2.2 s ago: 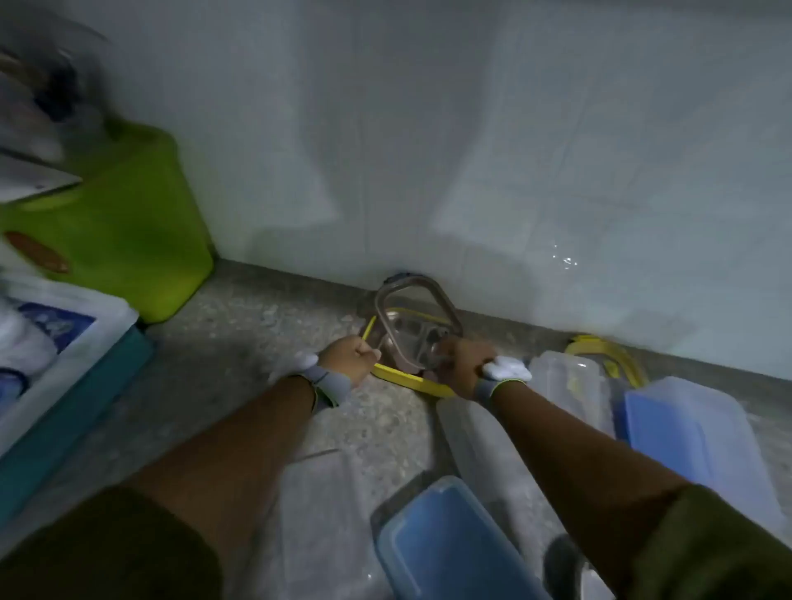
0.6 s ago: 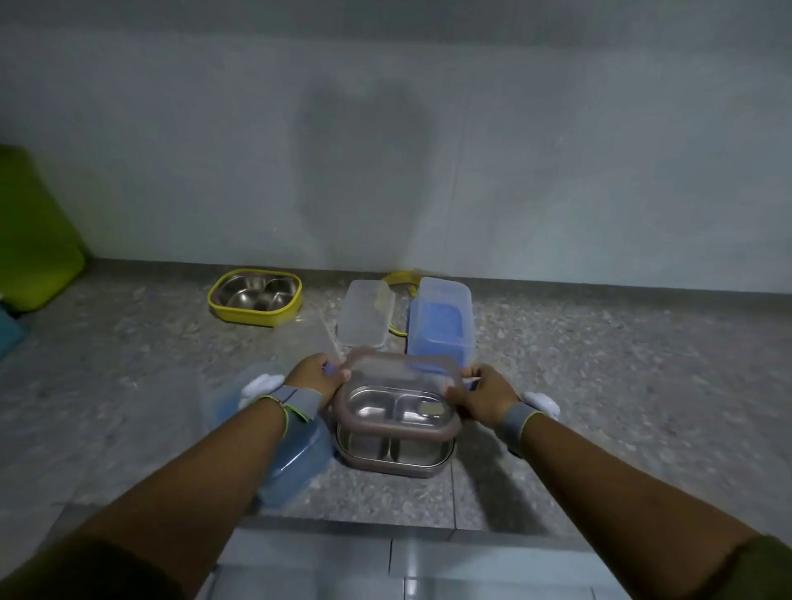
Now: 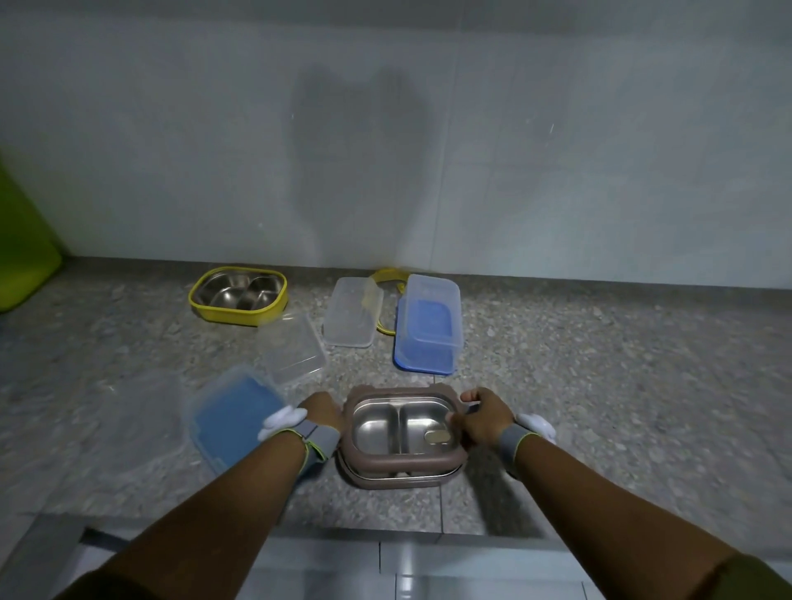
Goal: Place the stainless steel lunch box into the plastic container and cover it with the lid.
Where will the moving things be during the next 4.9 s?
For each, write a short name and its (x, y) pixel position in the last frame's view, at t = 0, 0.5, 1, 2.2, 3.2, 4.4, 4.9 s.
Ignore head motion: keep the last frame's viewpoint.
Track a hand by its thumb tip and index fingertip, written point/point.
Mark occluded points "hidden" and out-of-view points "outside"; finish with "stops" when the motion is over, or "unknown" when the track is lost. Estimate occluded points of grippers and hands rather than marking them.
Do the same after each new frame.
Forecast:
brown-rimmed clear lid: (402, 427) (404, 430) (407, 433) (406, 460) stops
brown steel lunch box: (402, 448) (403, 447) (406, 450) (402, 474) stops
yellow steel lunch box: (239, 294) (239, 294) (239, 294) (239, 294) (254, 279) (409, 418) (408, 434)
left hand: (340, 405)/(339, 422) (344, 425)/(347, 425) (363, 430)/(348, 419) (197, 321)/(197, 331) (206, 284)/(216, 283) (345, 409)/(334, 443) (336, 336)/(328, 340)
right hand: (443, 419)/(460, 404) (448, 424)/(459, 408) (442, 429)/(467, 416) (294, 333)/(300, 331) (279, 282)/(302, 288) (461, 400)/(463, 417) (407, 319)/(450, 307)

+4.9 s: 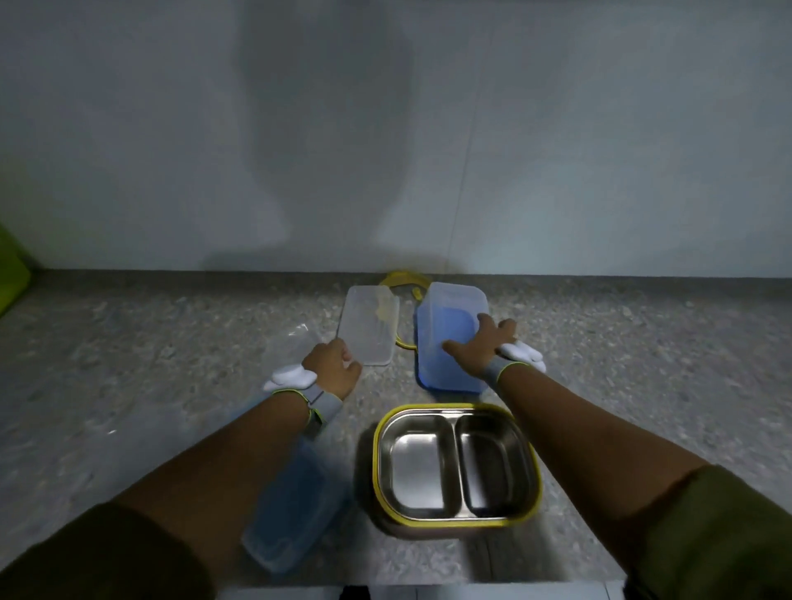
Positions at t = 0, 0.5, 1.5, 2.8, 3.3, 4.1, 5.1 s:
yellow steel lunch box: (455, 466) (455, 466) (455, 466) (455, 466) (455, 466) (452, 476) (455, 485)
yellow-rimmed clear lid: (406, 308) (406, 308) (411, 317) (457, 457) (456, 460) (452, 449) (457, 461)
container with dark blue lid: (452, 335) (480, 320) (496, 336) stops
clear plastic container: (369, 324) (370, 315) (341, 319) stops
left hand: (357, 364)/(348, 369) (390, 348)/(350, 313) (392, 348)/(400, 326) (376, 459)/(372, 474) (385, 454)/(375, 455) (366, 431)/(364, 434) (370, 443)/(362, 441)
right hand: (438, 340)/(481, 320) (452, 326)/(510, 308) (490, 345)/(517, 313) (517, 473)/(533, 474) (506, 475)/(540, 477) (506, 459)/(528, 481) (507, 468)/(542, 406)

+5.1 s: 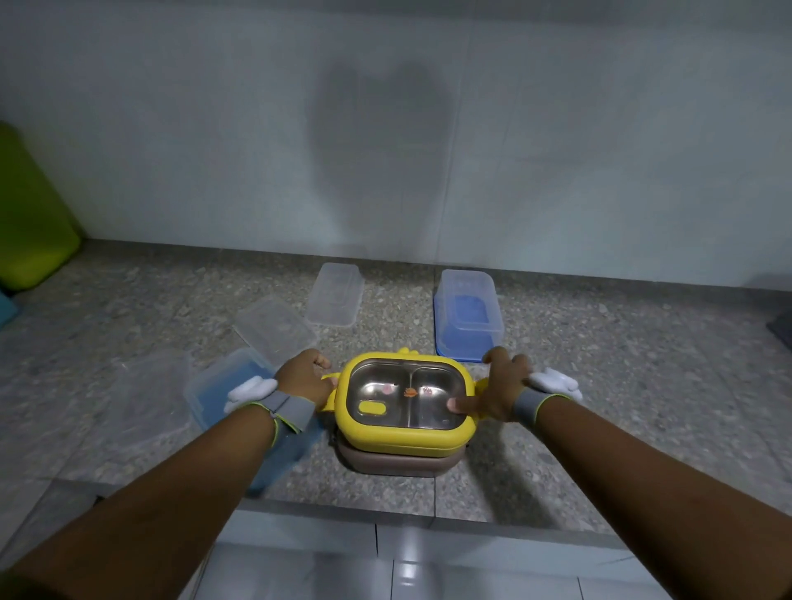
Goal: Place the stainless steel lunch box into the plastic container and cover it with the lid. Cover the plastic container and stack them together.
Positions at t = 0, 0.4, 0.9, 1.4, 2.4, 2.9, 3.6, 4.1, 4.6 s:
container with light blue lid: (239, 402) (239, 402) (239, 402) (235, 409) (245, 398) (255, 420) stops
container with dark blue lid: (468, 314) (468, 314) (468, 314) (468, 314) (468, 314) (462, 310) (347, 274) (248, 327) (248, 378)
left hand: (335, 378)/(329, 375) (361, 379)/(327, 397) (259, 367)/(254, 379) (211, 382)/(197, 384) (217, 353)/(199, 346) (373, 313)/(362, 311) (309, 289)/(299, 261) (188, 295)/(175, 319) (155, 317)/(146, 342)
right hand: (444, 404)/(488, 364) (445, 402)/(474, 390) (362, 375)/(383, 352) (258, 408)/(294, 405) (283, 365)/(303, 351) (435, 315)/(486, 302) (381, 243)/(378, 262) (260, 280)/(294, 299) (238, 313)/(274, 303)

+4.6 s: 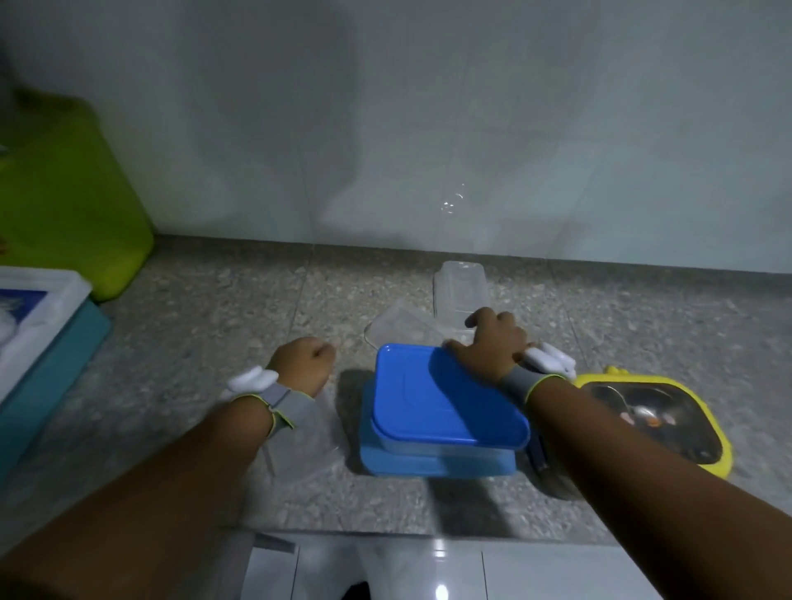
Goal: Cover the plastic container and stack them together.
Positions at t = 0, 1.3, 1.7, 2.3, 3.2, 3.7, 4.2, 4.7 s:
clear plastic container: (303, 439) (511, 263) (553, 323) (538, 364) stops
clear plastic container: (408, 329) (408, 329) (416, 334) (428, 341) (424, 267) (545, 317) (554, 346) (546, 346)
left hand: (332, 342)/(323, 371) (490, 238)/(465, 229) (518, 305)/(515, 320) (430, 305)/(423, 309) (395, 235)/(395, 243) (496, 306)/(491, 295) (504, 343)/(504, 339) (396, 305)/(405, 306)

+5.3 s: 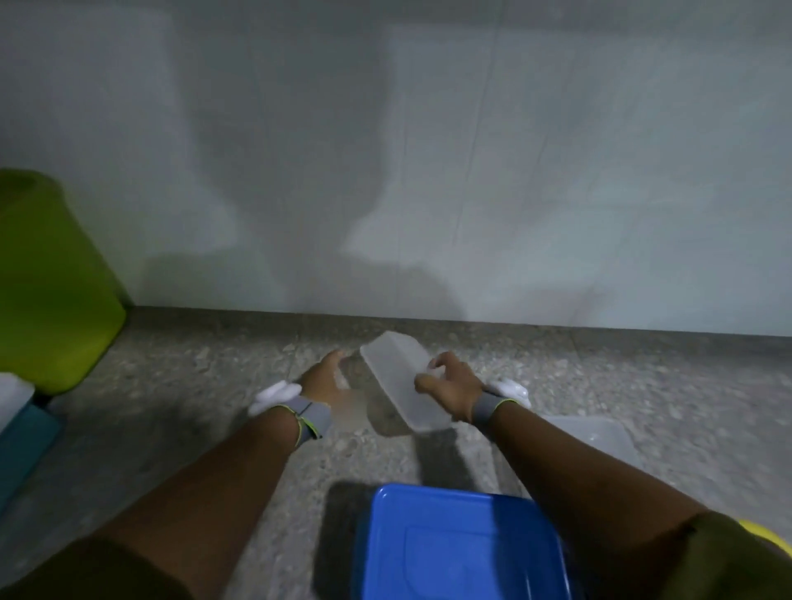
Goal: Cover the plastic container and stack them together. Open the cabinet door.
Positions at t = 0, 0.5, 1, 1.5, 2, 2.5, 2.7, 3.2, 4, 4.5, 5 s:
clear plastic container: (398, 382) (555, 396) (578, 440) (584, 433) stops
left hand: (351, 390)/(345, 352) (503, 364)/(493, 375) (537, 426)/(531, 446) (600, 405)/(521, 356) unknown
right hand: (412, 380)/(430, 373) (606, 364)/(608, 373) (631, 432)/(624, 395) (714, 389)/(689, 320) unknown

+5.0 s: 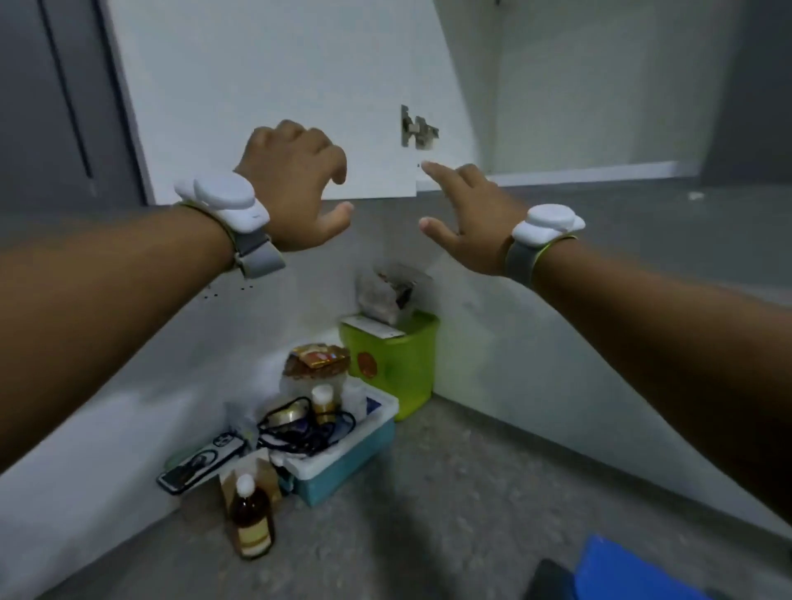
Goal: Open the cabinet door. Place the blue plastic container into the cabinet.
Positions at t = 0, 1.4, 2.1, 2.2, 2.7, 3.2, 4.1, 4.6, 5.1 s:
container with light blue lid: hidden outside (528, 383) (520, 313) (559, 88) (550, 139) (526, 151) (521, 161) (523, 165)
container with dark blue lid: (631, 575) outside (539, 264) (531, 196) outside (543, 81) (540, 96) (533, 112) (536, 115)
left hand: (353, 210)/(336, 182) outside (432, 279)/(446, 285) (418, 207)/(434, 226) outside/(487, 24) (497, 34)/(486, 94) (503, 147)/(506, 79) (505, 162)/(502, 103) (503, 167)/(506, 91)
right hand: (424, 222)/(432, 163) outside (675, 254)/(642, 262) (675, 151)/(647, 181) outside outside/(606, 42) (571, 137)/(559, 53) (556, 152)/(546, 74) (548, 153)/(551, 77)

